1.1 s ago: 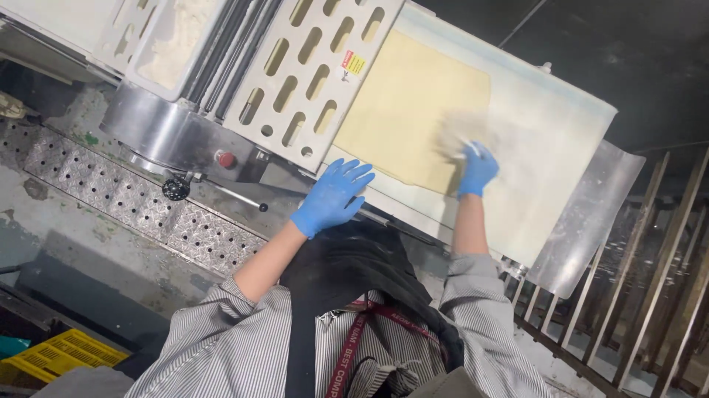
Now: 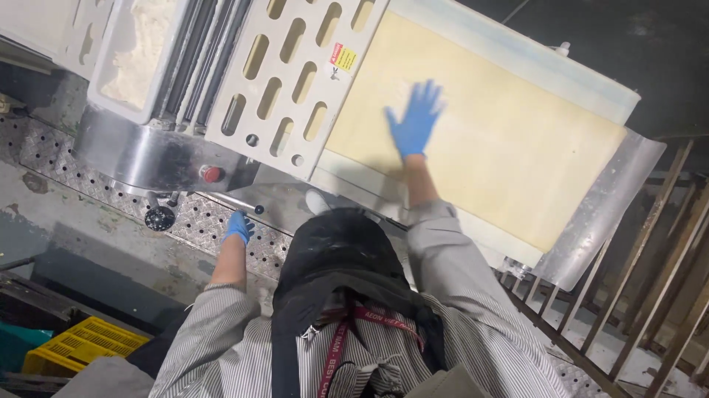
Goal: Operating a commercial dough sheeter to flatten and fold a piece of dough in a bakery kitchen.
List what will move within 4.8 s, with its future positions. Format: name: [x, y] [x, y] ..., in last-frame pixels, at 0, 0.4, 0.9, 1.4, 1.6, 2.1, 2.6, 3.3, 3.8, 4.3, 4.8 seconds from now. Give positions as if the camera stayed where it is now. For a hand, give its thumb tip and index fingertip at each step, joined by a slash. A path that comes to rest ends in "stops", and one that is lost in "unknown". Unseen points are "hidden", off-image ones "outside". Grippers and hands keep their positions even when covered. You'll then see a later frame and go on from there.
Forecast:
pale yellow dough sheet: [465, 127] [466, 124] [495, 114] [495, 114] [495, 114] [477, 102] [478, 98] [488, 116] [523, 118] [500, 124] [499, 109]
metal control lever with black knob: [235, 201] [231, 196] [229, 188] [250, 151] [250, 151] [250, 151] [250, 151] [250, 151] [238, 175] [233, 172] [233, 172]
left hand: [246, 203]/[252, 206] [250, 190]/[257, 195] [235, 197]/[237, 199] [343, 190]/[345, 189] [353, 178]/[357, 176] [367, 104]/[355, 96] [389, 119]/[380, 102] [428, 155]/[421, 137] [240, 175]/[248, 176] [336, 158]/[342, 160] [418, 159]/[411, 134]
right hand: [394, 113]/[426, 89] [468, 124]/[503, 113] [397, 149]/[411, 114] [366, 134]/[376, 100] [452, 140]/[469, 112] [402, 63]/[405, 26] [386, 69]/[389, 61] [422, 81]/[436, 83] [463, 102]/[472, 106] [434, 86]/[445, 88] [428, 81]/[433, 76]

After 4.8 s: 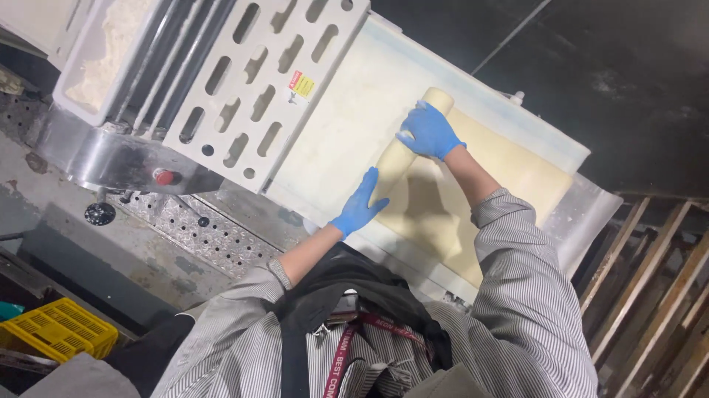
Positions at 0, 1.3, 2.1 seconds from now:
pale yellow dough sheet: [443, 171] [469, 158] [453, 176]
metal control lever with black knob: [186, 206] [230, 204] [220, 207]
left hand: [382, 203]/[378, 178] [251, 210]/[230, 210] [434, 175]/[434, 148]
right hand: [393, 133]/[401, 127] [469, 182]/[482, 170] [458, 204]/[453, 196]

